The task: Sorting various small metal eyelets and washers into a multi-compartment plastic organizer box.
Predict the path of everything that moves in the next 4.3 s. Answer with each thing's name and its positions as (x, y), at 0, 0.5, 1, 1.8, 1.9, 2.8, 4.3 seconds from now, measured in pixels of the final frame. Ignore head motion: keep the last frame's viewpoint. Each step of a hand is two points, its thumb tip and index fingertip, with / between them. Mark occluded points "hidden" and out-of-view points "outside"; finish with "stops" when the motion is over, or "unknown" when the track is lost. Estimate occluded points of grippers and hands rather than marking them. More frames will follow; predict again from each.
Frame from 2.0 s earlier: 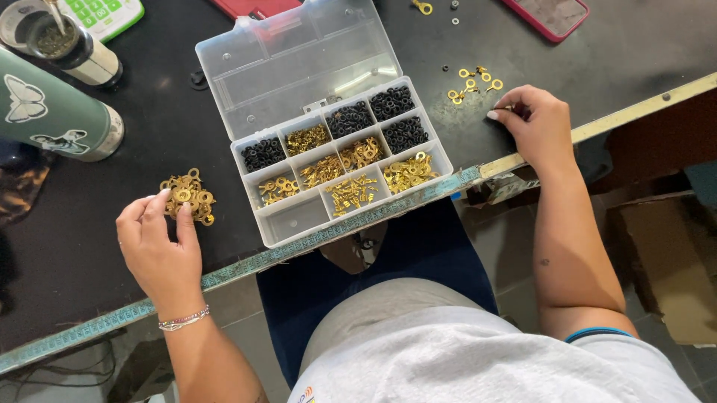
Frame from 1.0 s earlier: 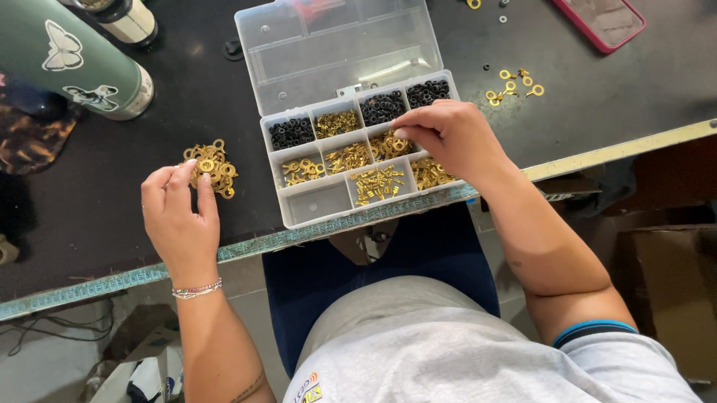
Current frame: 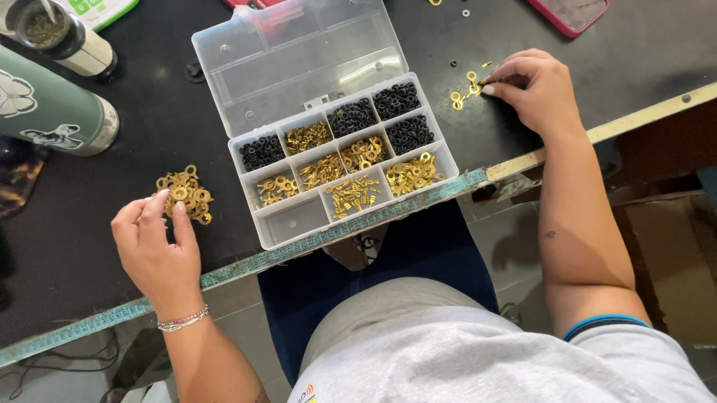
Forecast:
small bunch of gold ring terminals: (488, 83) (485, 82) (493, 86) (506, 92) (493, 99) (369, 167) (369, 148)
left hand: (173, 206)/(163, 191) (174, 206)/(165, 194) (175, 207)/(167, 195) (176, 207)/(169, 196) (177, 206)/(169, 195) (374, 196)/(348, 148) (240, 202)/(236, 187)
right hand: (488, 89)/(489, 81) (477, 93)/(482, 72) (499, 78)/(495, 75) (515, 71)/(518, 70) (504, 82)/(506, 77) (386, 140)/(386, 129) (368, 144)/(368, 136)

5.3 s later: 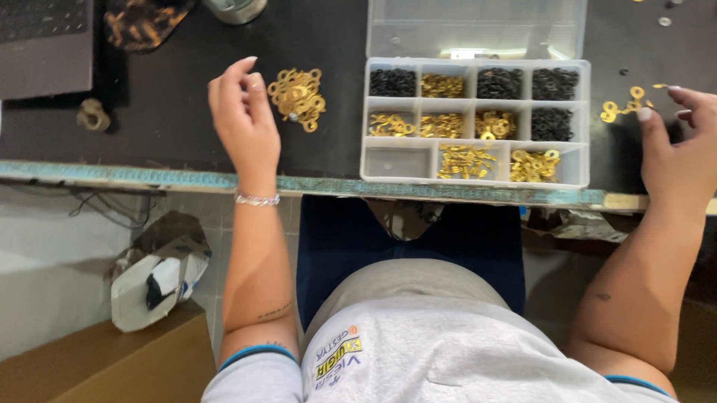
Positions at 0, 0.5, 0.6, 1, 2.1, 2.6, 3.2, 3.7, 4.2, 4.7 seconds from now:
gold ring terminal: (636, 93) (636, 93) (634, 96) (619, 101) (572, 119) hidden hidden hidden hidden hidden
pair of gold ring terminals: (608, 111) (608, 111) (608, 111) (608, 111) (608, 111) (608, 111) (600, 118) (593, 117) (630, 112) (565, 116)
left hand: (253, 81)/(252, 62) (270, 82)/(267, 67) (271, 83)/(268, 68) (267, 85)/(266, 72) (263, 88)/(264, 77) (263, 88)/(265, 76) (266, 87)/(269, 77) (268, 87)/(271, 78) (267, 88)/(270, 78) (394, 113)/(395, 99)
right hand: (648, 114)/(673, 91) (629, 122)/(652, 93) (629, 114)/(638, 92) (634, 111)/(638, 107) (576, 116)/(575, 113) (597, 100)/(598, 82) (604, 123)/(614, 107) (599, 114)/(603, 112) (636, 104)/(640, 107) (569, 111)/(578, 107)

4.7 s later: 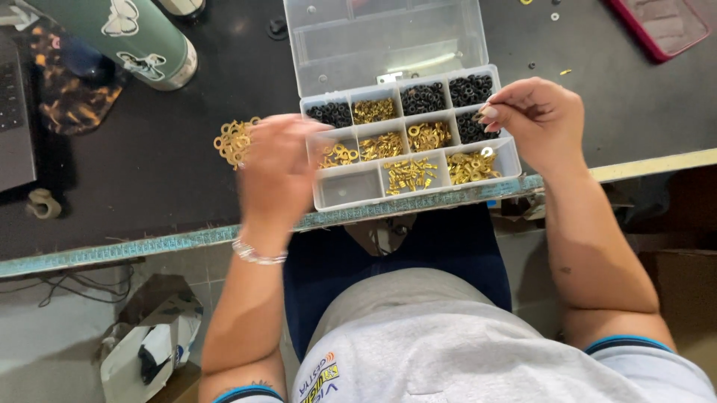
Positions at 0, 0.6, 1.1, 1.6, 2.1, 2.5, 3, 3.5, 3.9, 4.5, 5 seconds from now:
pair of gold ring terminals: (483, 113) (485, 107) (474, 119) (449, 117) (443, 127) (446, 122) (444, 119) (446, 123) (447, 115) hidden hidden
left hand: (329, 141)/(326, 128) (418, 128)/(417, 131) (427, 145)/(425, 125) (437, 121)/(423, 123) (435, 127)/(426, 130) (443, 123)/(431, 123) (436, 122)/(428, 123) (444, 126)/(428, 128) (420, 130)/(421, 111) (256, 154)/(256, 140) (323, 163)/(340, 170)
right hand: (487, 107)/(493, 103) (491, 99)/(500, 94) (480, 109)/(489, 104) (455, 113)/(454, 107) (455, 113)/(455, 109) (459, 120)/(457, 126) (457, 117)/(454, 123) (456, 119)/(456, 119) (456, 113)/(451, 113) (554, 108)/(546, 115) (543, 121)/(540, 130)

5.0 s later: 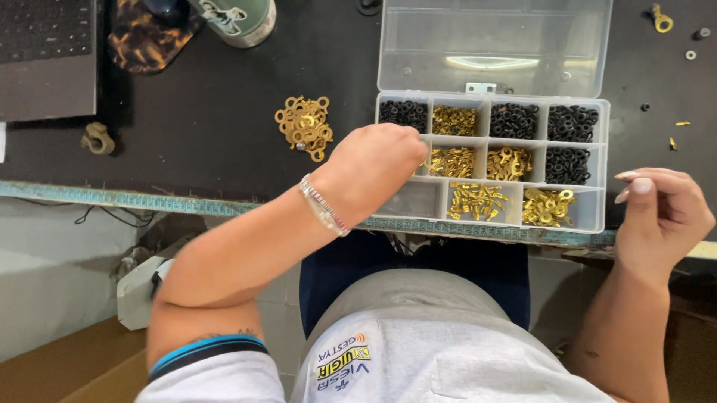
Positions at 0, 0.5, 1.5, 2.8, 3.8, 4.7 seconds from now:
left hand: (385, 162)/(401, 174) (382, 155)/(396, 173) (380, 155)/(395, 172) (472, 151)/(473, 149) (405, 147)/(436, 138) (391, 149)/(394, 165)
right hand: (643, 174)/(633, 181) (625, 176)/(619, 185) (621, 173)/(615, 184) (620, 172)/(615, 184) (615, 174)/(612, 184) (621, 176)/(616, 182)

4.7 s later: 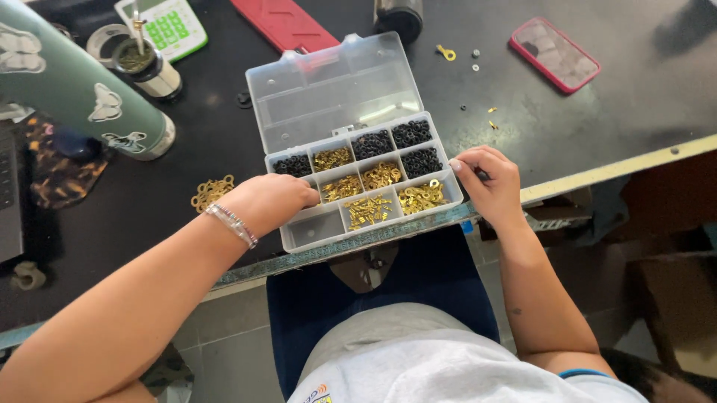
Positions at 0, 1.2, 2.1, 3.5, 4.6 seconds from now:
left hand: (293, 199)/(301, 210) (294, 197)/(298, 211) (294, 224)/(299, 210) (387, 170)/(384, 159) (327, 235)/(307, 208)

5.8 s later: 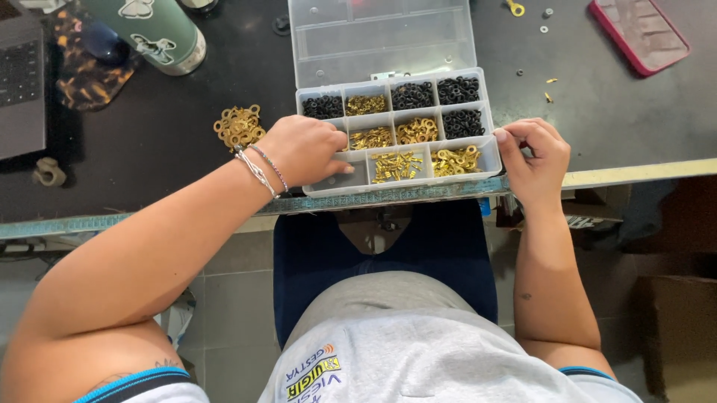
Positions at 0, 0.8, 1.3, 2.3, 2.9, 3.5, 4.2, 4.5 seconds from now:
pile of gold ring terminals: (239, 127) (239, 127) (239, 127) (239, 127) (239, 127) (239, 127) (251, 133) (255, 133)
small silver nut: (237, 148) (237, 148) (237, 148) (237, 148) (220, 142) (199, 133) (175, 122) (175, 122)
left hand: (349, 173)/(332, 155) (363, 122)/(364, 127) (394, 108)/(422, 99) (234, 157)/(224, 143) (212, 145)/(210, 141) (195, 114)/(184, 104) (266, 130)/(250, 131) (264, 117)/(251, 134)

